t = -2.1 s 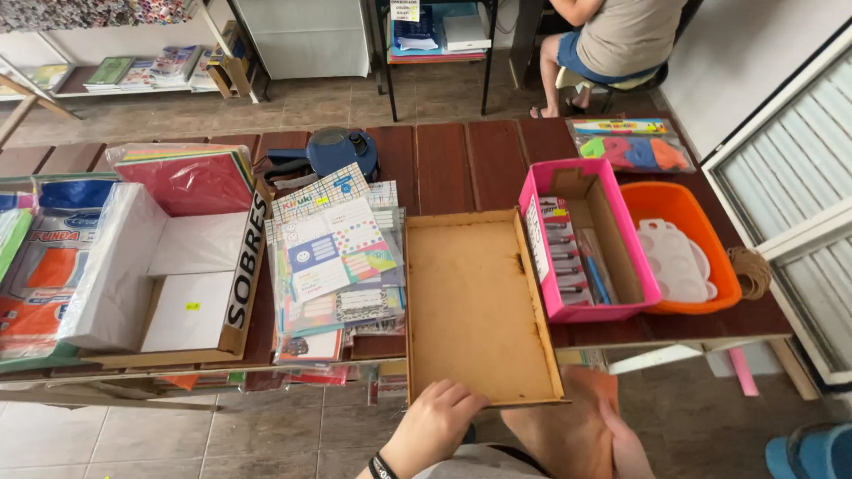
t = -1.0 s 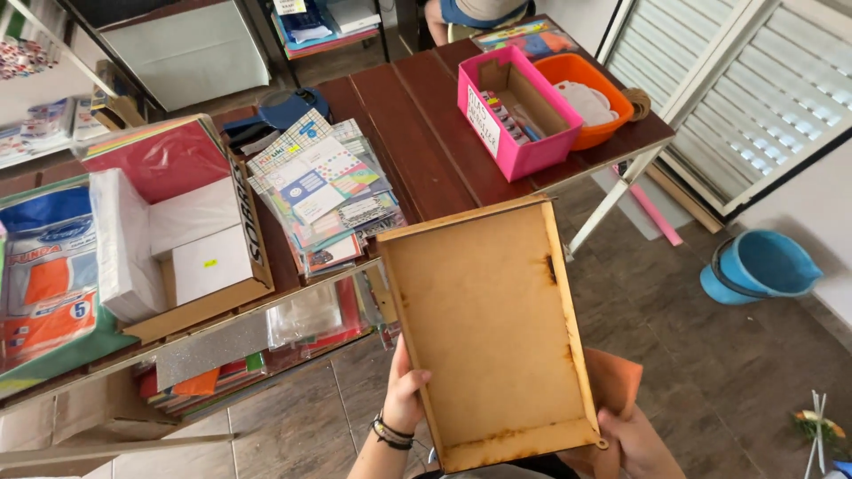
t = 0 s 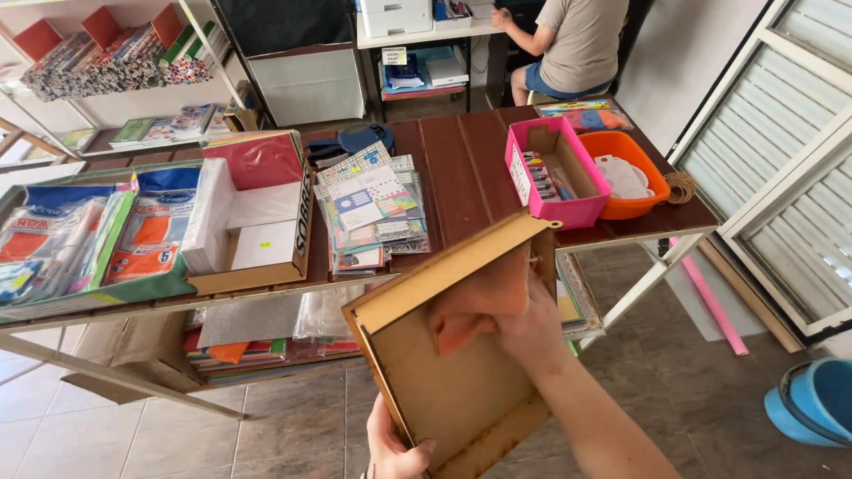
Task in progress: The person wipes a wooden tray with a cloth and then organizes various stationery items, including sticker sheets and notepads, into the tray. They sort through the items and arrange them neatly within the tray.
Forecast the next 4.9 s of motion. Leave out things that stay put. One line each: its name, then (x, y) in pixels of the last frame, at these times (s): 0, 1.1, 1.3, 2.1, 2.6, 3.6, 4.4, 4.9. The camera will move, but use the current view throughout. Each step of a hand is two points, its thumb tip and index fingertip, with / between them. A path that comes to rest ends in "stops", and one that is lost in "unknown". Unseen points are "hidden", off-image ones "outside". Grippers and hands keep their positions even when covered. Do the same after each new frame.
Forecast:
wooden tray: (455, 357) (360, 303) (349, 333) (323, 286) (352, 275) (393, 283) (510, 407) (507, 431)
orange cloth: (479, 299) (451, 427) (534, 406) (448, 408) (600, 419) (482, 464) (550, 313) (517, 346)
left hand: (428, 439)/(415, 387) (385, 433)/(324, 413) (375, 448)/(340, 422) (360, 426)/(293, 406) (317, 386)/(325, 342) (372, 330)/(347, 326) (508, 445)/(488, 377) (463, 472)/(459, 402)
right hand: (474, 305)/(488, 277) (476, 448)/(443, 439) (563, 385)/(554, 373) (414, 425)/(416, 385) (636, 396)/(619, 362) (543, 425)/(488, 435) (528, 328)/(525, 300) (534, 378)/(521, 350)

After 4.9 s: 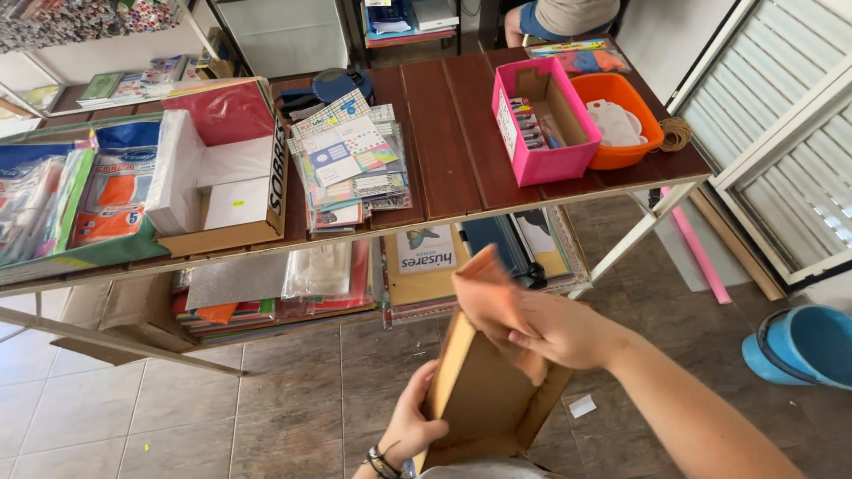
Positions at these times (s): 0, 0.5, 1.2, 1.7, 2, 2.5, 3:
wooden tray: (487, 386) (428, 364) (418, 341) (475, 335) (468, 339) (425, 291) (398, 307)
orange cloth: (495, 303) (617, 268) (514, 390) (545, 257) (546, 265) (455, 368) (490, 350)
left hand: (443, 425)/(440, 359) (382, 411)/(364, 347) (372, 377)/(339, 329) (447, 394)/(406, 328) (452, 400)/(421, 323) (407, 381)/(354, 301) (381, 382)/(329, 306)
right hand: (511, 336)/(499, 308) (619, 285)/(610, 260) (531, 391)/(496, 383) (522, 300)/(520, 257) (466, 292)/(471, 252) (440, 431)/(443, 427) (512, 378)/(481, 363)

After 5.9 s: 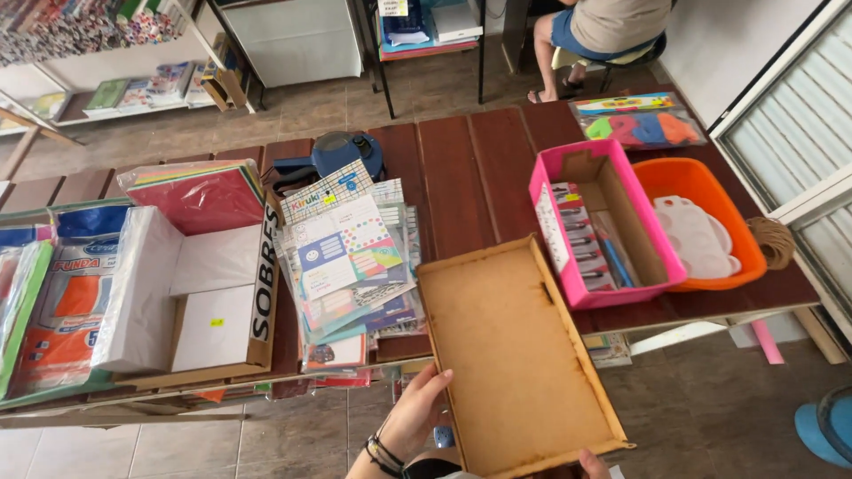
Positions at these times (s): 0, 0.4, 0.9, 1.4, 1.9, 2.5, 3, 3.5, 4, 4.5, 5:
wooden tray: (516, 359) (475, 262) (464, 247) stops
orange cloth: hidden (508, 398) (568, 373) (473, 76) (488, 155) (486, 147) stops
Kiruki smiley and polka-dot sticker pack: (338, 237) (338, 237) (338, 237) (344, 241) (348, 259) (346, 261) (343, 258) (357, 238) (410, 254) (465, 283) (474, 277)
left hand: (449, 375)/(459, 366) (418, 365)/(440, 375) (426, 362)/(440, 384) (371, 293)/(364, 269) (368, 316)/(371, 295) (352, 320)/(314, 297) (343, 324)/(357, 301) (323, 309)/(343, 272) (368, 307)/(372, 285) (427, 324)/(444, 310) (434, 337)/(444, 330)

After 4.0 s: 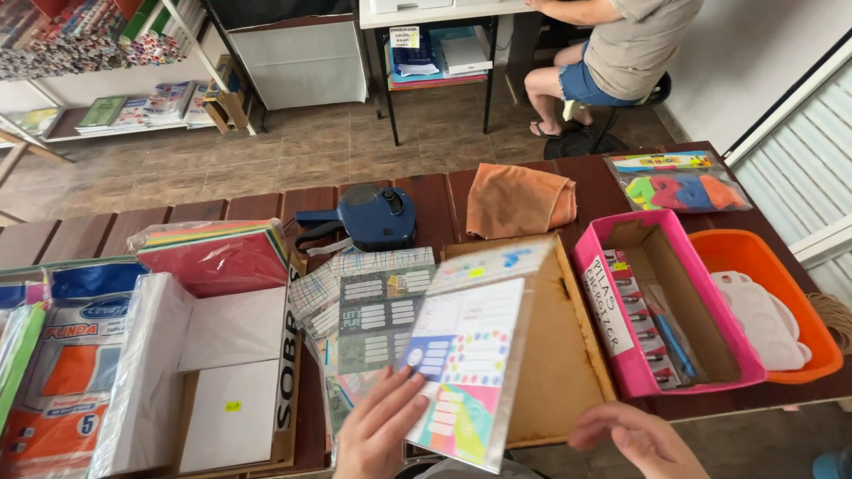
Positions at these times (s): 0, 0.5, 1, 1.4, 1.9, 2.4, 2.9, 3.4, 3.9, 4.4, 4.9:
Kiruki smiley and polka-dot sticker pack: (469, 357) (522, 378) (534, 374) (528, 365) (523, 363) (517, 340) (510, 319) (500, 318) (502, 278) stops
Kiruki dark Let's Play sticker pack: (377, 317) (377, 317) (377, 317) (377, 317) (377, 317) (377, 317) (385, 313) (381, 316) (452, 346) (514, 353) (518, 371)
pastel patterned sticker pack: hidden hidden hidden hidden hidden hidden hidden (327, 321) (327, 321) (380, 318) (384, 333)
left hand: (420, 418)/(426, 395) (479, 424)/(497, 407) (486, 439)/(496, 430) (488, 443)/(497, 438) (492, 438)/(500, 433) (488, 411)/(497, 404) (433, 391)/(448, 378) (409, 380)/(410, 346) (469, 419)/(476, 398) (427, 399)/(434, 378) (402, 399)/(408, 379)
right hand: (612, 427)/(575, 424) (575, 430)/(576, 379) (585, 423)/(596, 372) (583, 410)/(591, 404) (593, 422)/(592, 409) (573, 423)/(570, 403) (508, 412)/(504, 384) (500, 408)/(491, 380) (522, 350)/(507, 337) (564, 384)/(573, 338) (547, 407)/(527, 352)

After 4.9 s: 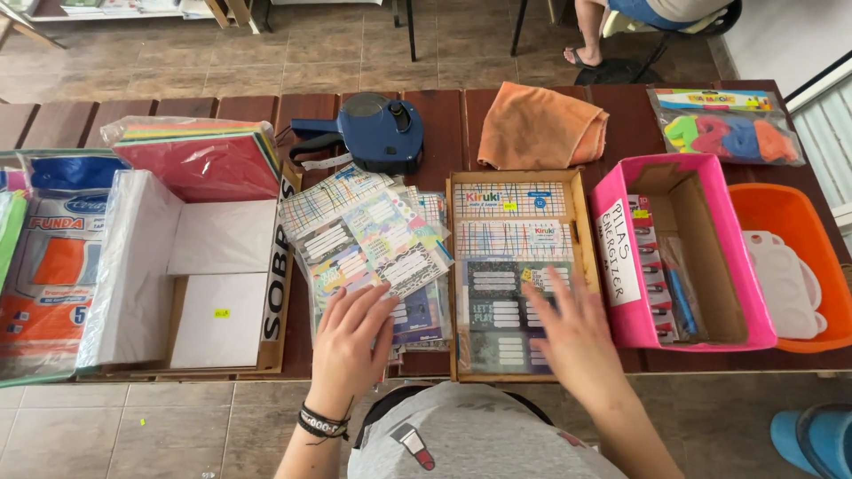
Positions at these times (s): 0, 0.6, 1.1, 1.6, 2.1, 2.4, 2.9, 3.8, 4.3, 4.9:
Kiruki dark Let's Play sticker pack: (514, 298) (509, 324) (581, 352) (581, 352) (581, 352) (581, 352) (581, 352) (581, 352) (581, 352) hidden
pastel patterned sticker pack: (366, 242) (357, 252) (502, 337) (504, 299) (520, 251) (520, 248) (518, 250) (511, 200) stops
Kiruki smiley and polka-dot sticker pack: hidden hidden (359, 242) (359, 242) (359, 242) (359, 242) (359, 242) (364, 254) (356, 255) (514, 294)
left hand: (389, 317)/(397, 299) (389, 311)/(388, 295) (429, 353)/(446, 356) (457, 328)/(468, 320) (513, 315)/(508, 328) (496, 314)/(497, 316) (500, 331)/(503, 293) (394, 327)/(385, 285) (384, 315)/(386, 306) (494, 367)/(503, 355)
right hand: (536, 340)/(525, 285) (505, 359)/(483, 310) (532, 318)/(589, 277) (593, 288)/(574, 274) (605, 333)/(603, 317) (626, 337)/(621, 324) (518, 348)/(522, 313) (515, 341)/(508, 310) (549, 332)/(546, 305) (609, 355)/(603, 337)

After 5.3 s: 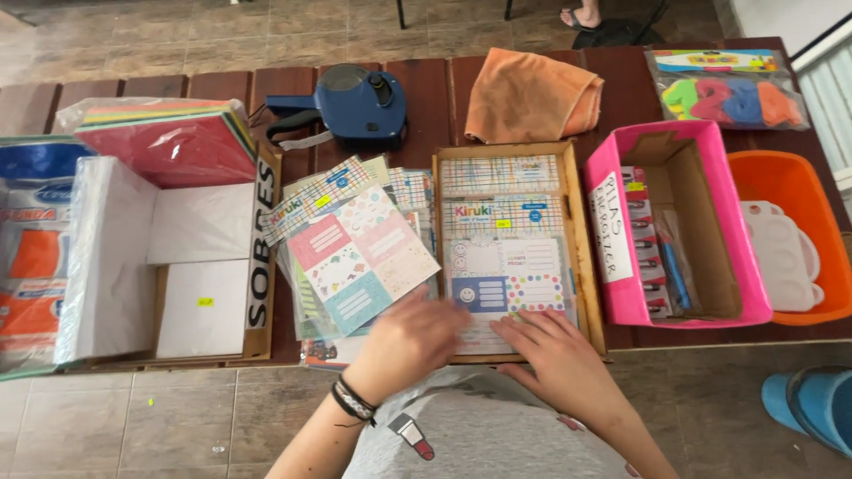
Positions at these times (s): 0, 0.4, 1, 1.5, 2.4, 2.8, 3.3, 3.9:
Kiruki smiley and polka-dot sticker pack: (506, 273) (507, 271) (535, 325) (535, 325) hidden hidden hidden hidden
Kiruki pink and teal sticker pack: (350, 247) (350, 239) (511, 228) (506, 177) stops
Skora gaming sticker pack: hidden hidden (357, 248) (357, 248) (501, 262) (506, 266) (508, 279) (513, 278)
left hand: (459, 343)/(464, 320) (375, 302)/(384, 278) (507, 290)/(517, 263) (503, 314)/(495, 265) (497, 331)/(512, 311) (532, 350)/(526, 321) (489, 370)/(463, 355) (401, 337)/(391, 287)
right hand: (498, 369)/(494, 325) (506, 349)/(501, 316) (553, 355)/(547, 335) (551, 350)/(545, 328) (573, 348)/(560, 338) (544, 354)/(537, 325) (524, 365)/(521, 341) (540, 342)/(536, 330)

